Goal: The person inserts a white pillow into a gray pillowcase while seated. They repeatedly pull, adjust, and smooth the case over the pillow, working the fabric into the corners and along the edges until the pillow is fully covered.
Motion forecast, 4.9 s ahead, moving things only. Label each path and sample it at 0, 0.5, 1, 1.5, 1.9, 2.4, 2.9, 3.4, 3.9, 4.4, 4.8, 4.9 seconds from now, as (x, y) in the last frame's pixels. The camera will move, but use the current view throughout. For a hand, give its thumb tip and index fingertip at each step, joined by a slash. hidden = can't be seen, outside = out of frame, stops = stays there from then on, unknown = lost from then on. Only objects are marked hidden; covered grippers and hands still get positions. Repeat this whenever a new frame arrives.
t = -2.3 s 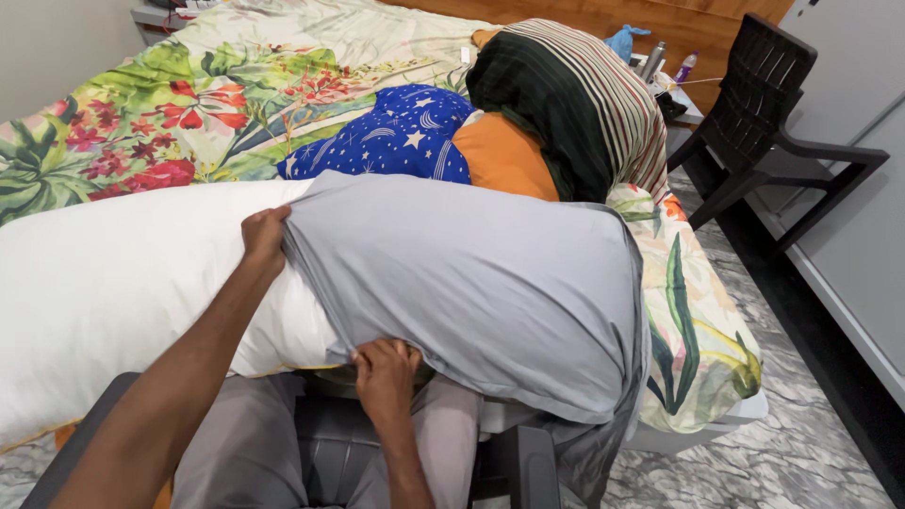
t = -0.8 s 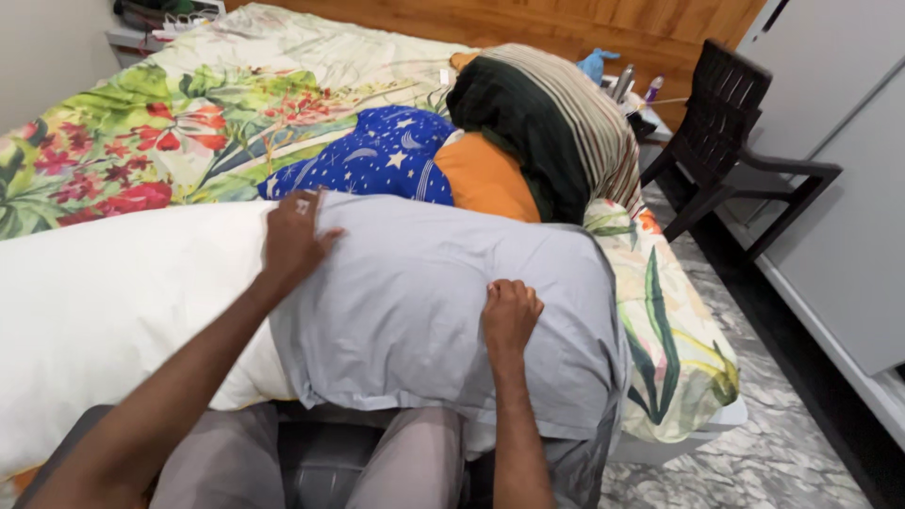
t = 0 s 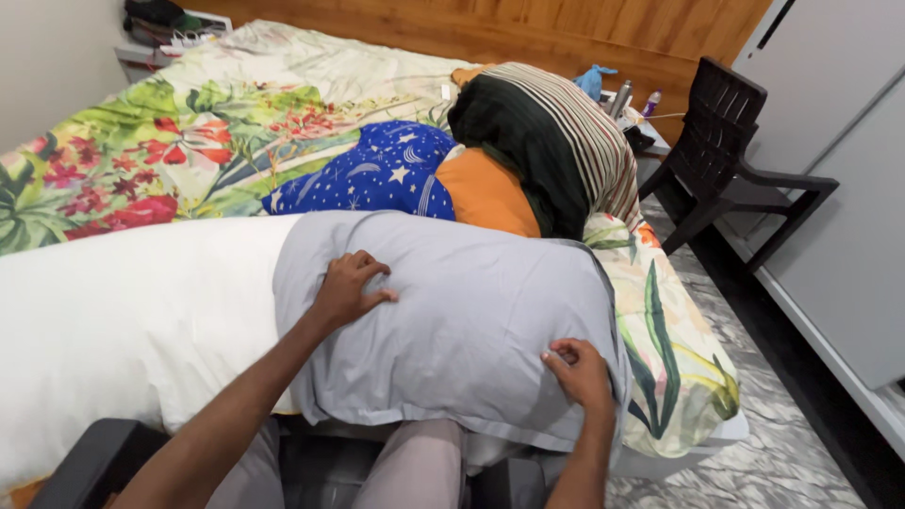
long white pillow: (156, 318) (164, 318) (168, 321) (178, 304) (176, 305) (156, 313) (169, 317) (185, 321) (198, 312) (181, 316) stops
left hand: (394, 295)/(385, 277) (446, 323)/(415, 298) (439, 296)/(429, 307) (433, 270)/(417, 289) (393, 256)/(386, 266) (443, 267)/(433, 246) (451, 282)/(452, 282) (415, 268)/(407, 270) (462, 286)/(456, 285) (402, 304)/(394, 309) (417, 323)/(411, 318) (425, 336)/(408, 325)
right hand: (544, 357)/(554, 348) (554, 339)/(588, 360) (569, 355)/(581, 372) (547, 356)/(553, 359) (555, 335)/(566, 329) (452, 296)/(456, 291) (568, 340)/(584, 334) (533, 331)/(537, 324) (530, 329)/(529, 328) (643, 344)/(661, 352) (573, 313)/(588, 312) (556, 295)/(574, 300)

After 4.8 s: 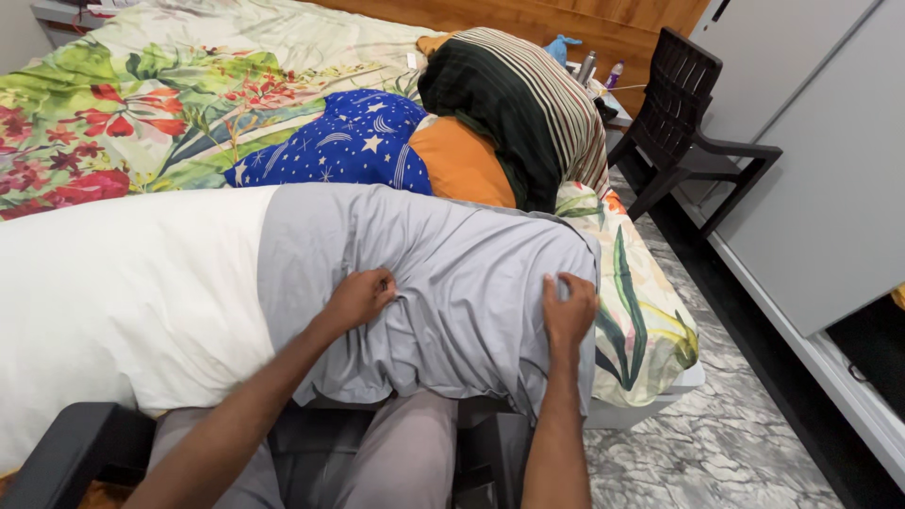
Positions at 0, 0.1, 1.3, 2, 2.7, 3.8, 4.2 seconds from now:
long white pillow: (149, 297) (151, 294) (155, 295) (158, 289) (137, 286) (165, 288) (168, 293)
left hand: (396, 291)/(390, 287) (404, 304)/(388, 294) (320, 253)/(299, 223) (288, 255)/(287, 257) (266, 244)/(259, 255) (305, 313)/(286, 301) (303, 384)/(294, 387)
right hand: (548, 277)/(562, 275) (532, 260)/(548, 264) (489, 231)/(491, 239) (485, 226)/(500, 232) (371, 217)/(376, 227) (439, 259)/(442, 256) (463, 259)/(465, 259)

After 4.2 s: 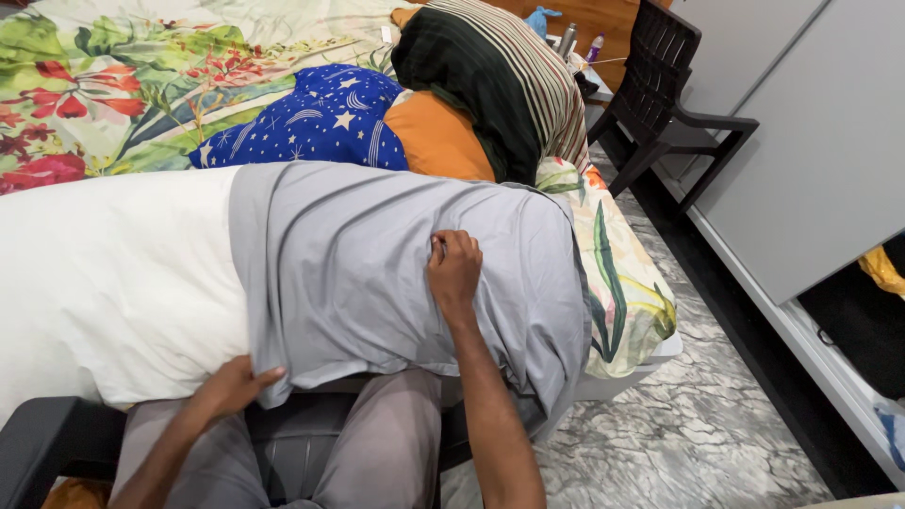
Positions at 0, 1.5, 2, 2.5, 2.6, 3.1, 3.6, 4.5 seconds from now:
long white pillow: (127, 283) (74, 262) (95, 267) (81, 258) (103, 259) (118, 277) (122, 278) (125, 280)
gray pillowcase: (410, 276) (391, 274) (395, 278) stops
left hand: (279, 371)/(271, 374) (193, 177)/(178, 187) (225, 194)/(232, 187) (212, 190)/(208, 153) (275, 194)/(253, 158) (362, 235)/(349, 225) (360, 230)/(348, 230) (405, 239)/(391, 222)
right hand: (436, 240)/(437, 239) (427, 239)/(436, 242) (422, 239)/(428, 246) (439, 239)/(450, 236) (441, 240)/(449, 239) (462, 239)/(474, 239) (483, 231)/(487, 249) (505, 239)/(506, 241)

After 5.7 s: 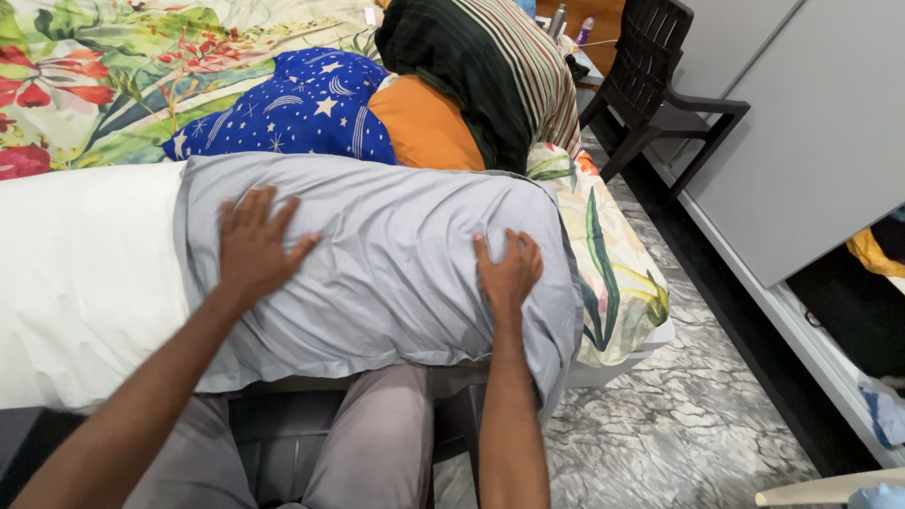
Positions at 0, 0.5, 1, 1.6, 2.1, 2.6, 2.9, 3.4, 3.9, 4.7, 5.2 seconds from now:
long white pillow: (99, 283) (42, 284) (57, 252) (50, 277) (71, 280) (83, 296) (103, 294) (105, 199) (217, 345) (208, 362) (122, 206)
gray pillowcase: (389, 269) (380, 273) (389, 270) (380, 279) (368, 271) (379, 272) (392, 265) (437, 198) (527, 260) (544, 199) (388, 137)
left hand: (313, 237)/(294, 199) (185, 223)/(148, 201) (205, 150)/(200, 167) (190, 257)/(153, 243) (170, 374)/(126, 397) (276, 379)/(291, 329) (259, 334)/(270, 305) (299, 156)/(286, 147) (370, 262)/(378, 253) (360, 275)/(362, 274) (245, 210)/(221, 155)
right hand: (474, 239)/(505, 231) (473, 231)/(515, 222) (323, 289)/(346, 248) (328, 285)/(350, 247) (322, 286)/(344, 248) (340, 337)/(362, 265) (365, 311)/(396, 262) (406, 267)/(444, 261) (566, 269)/(567, 277) (588, 165)/(580, 168) (307, 252)/(353, 203)

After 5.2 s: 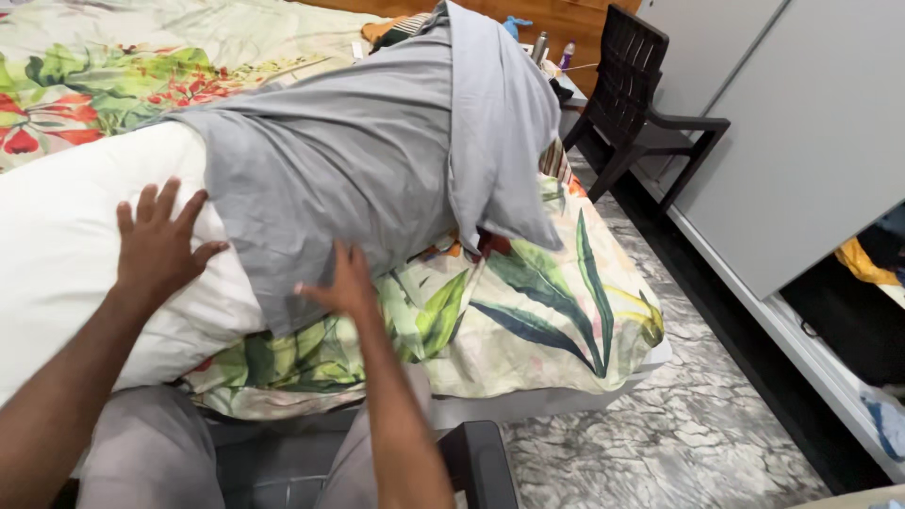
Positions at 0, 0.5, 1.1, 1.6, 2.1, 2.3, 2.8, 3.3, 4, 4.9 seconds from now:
long white pillow: (99, 254) (128, 243) (130, 223) (207, 361) (190, 378) (176, 379) (176, 396) (206, 384) (121, 406) (87, 418)
gray pillowcase: (375, 170) (376, 162) (410, 152) (449, 216) (418, 233) (405, 227) (404, 250) (408, 235) (380, 269) (361, 279)
left hand: (229, 250)/(202, 196) (112, 269)/outside (31, 63)/(23, 73) (190, 281)/(174, 283) (219, 282)/(185, 257) (211, 276)/(178, 255) (202, 277)/(179, 244) (229, 283)/(237, 264) (152, 264)/(168, 245) (124, 270)/(146, 261)
right hand: (294, 290)/(341, 236) (296, 326)/(303, 308) (347, 270)/(357, 244) (394, 329)/(398, 313) (367, 414)/(369, 412) (325, 360)/(337, 351) (210, 268)/(210, 270) (385, 367)/(398, 346) (328, 425)/(338, 404) (467, 292)/(481, 289)

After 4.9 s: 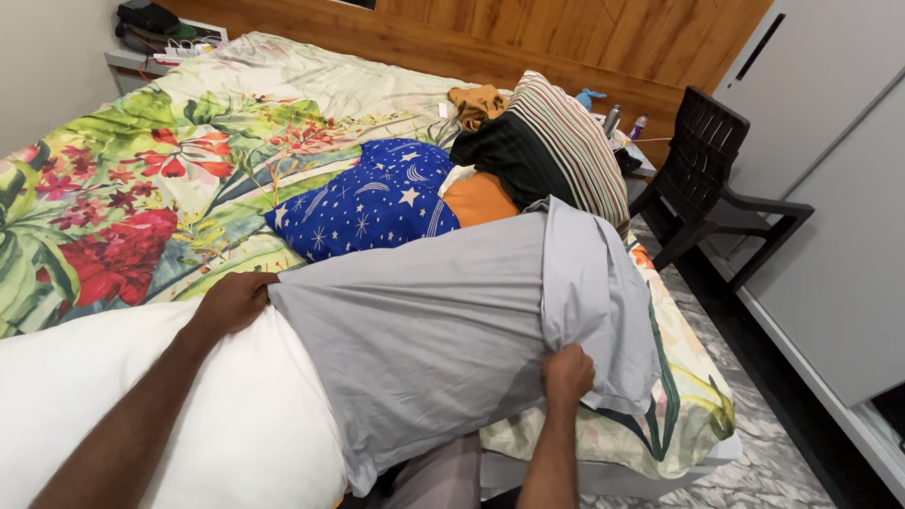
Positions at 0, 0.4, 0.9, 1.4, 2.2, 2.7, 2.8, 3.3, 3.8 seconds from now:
long white pillow: (212, 417) (218, 420) (218, 417) (216, 419) (187, 393) (177, 398) stops
gray pillowcase: (452, 325) (471, 325) (458, 326) (455, 323) (474, 324) (470, 325) stops
left hand: (262, 291)/(278, 285) (262, 292)/(278, 287) (263, 295)/(280, 285) (264, 280)/(272, 269) (442, 299)/(437, 294) (366, 273)/(355, 277) (363, 279)/(353, 283) (363, 297)/(350, 299) (422, 275)/(414, 274)
right hand: (548, 352)/(562, 350) (747, 271)/(779, 288) (427, 335)/(441, 313) (272, 338)/(272, 341) (554, 367)/(544, 383) (493, 385)/(494, 395) (482, 396)/(480, 404) (547, 342)/(549, 352) (540, 349)/(556, 347)

